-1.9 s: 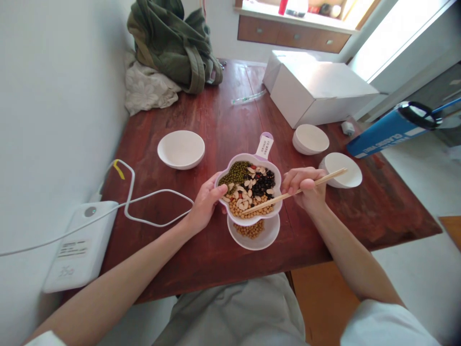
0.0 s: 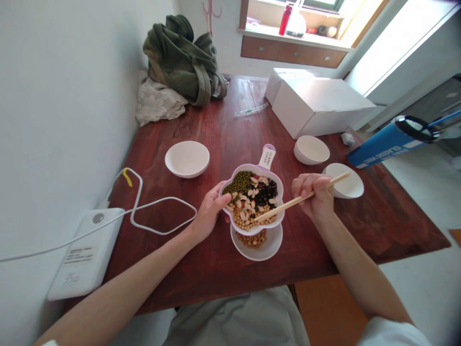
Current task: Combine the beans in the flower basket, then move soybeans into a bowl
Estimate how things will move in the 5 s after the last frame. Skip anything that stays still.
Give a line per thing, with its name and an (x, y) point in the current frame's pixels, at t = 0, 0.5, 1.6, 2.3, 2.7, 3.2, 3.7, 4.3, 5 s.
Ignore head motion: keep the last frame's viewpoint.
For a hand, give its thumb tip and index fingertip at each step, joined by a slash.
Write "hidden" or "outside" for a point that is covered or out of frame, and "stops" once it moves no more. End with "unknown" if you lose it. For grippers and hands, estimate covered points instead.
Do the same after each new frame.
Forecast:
wooden chopsticks: (300, 199) (303, 199) (294, 203) (295, 202) (295, 204) (297, 203) (295, 204) (296, 205) (300, 214)
right hand: (324, 178)/(303, 199) (313, 188)/(296, 205) (308, 194)/(292, 208) (310, 190)/(292, 205) (315, 189)/(295, 206) (312, 193)/(293, 208) (312, 194)/(292, 208) (304, 208)/(288, 212) (295, 226)/(284, 221)

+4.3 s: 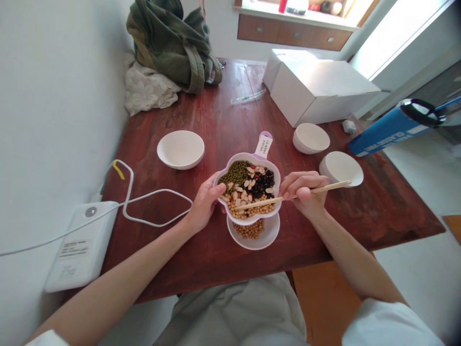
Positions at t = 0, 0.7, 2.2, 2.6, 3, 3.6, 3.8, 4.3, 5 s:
wooden chopsticks: (292, 195) (297, 203) (291, 194) (291, 195) (289, 192) (288, 192) (288, 192) (289, 192) (333, 184)
right hand: (301, 197)/(285, 202) (291, 216)/(280, 212) (304, 187)/(287, 199) (303, 186)/(287, 200) (309, 171)/(292, 191) (305, 172)/(289, 191) (305, 172)/(288, 191) (305, 172)/(289, 192) (346, 182)/(320, 192)

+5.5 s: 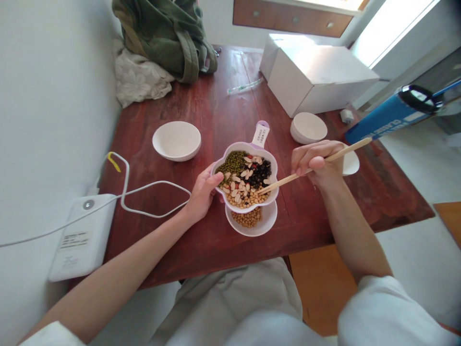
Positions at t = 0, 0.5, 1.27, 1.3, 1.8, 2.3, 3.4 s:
wooden chopsticks: (313, 167) (298, 174) (299, 174) (299, 174) (314, 167) (316, 173) (310, 173)
right hand: (317, 165)/(300, 177) (317, 156)/(297, 177) (323, 151)/(301, 176) (323, 151)/(302, 175) (340, 144)/(314, 172) (328, 165)/(306, 183) (320, 168)/(301, 182)

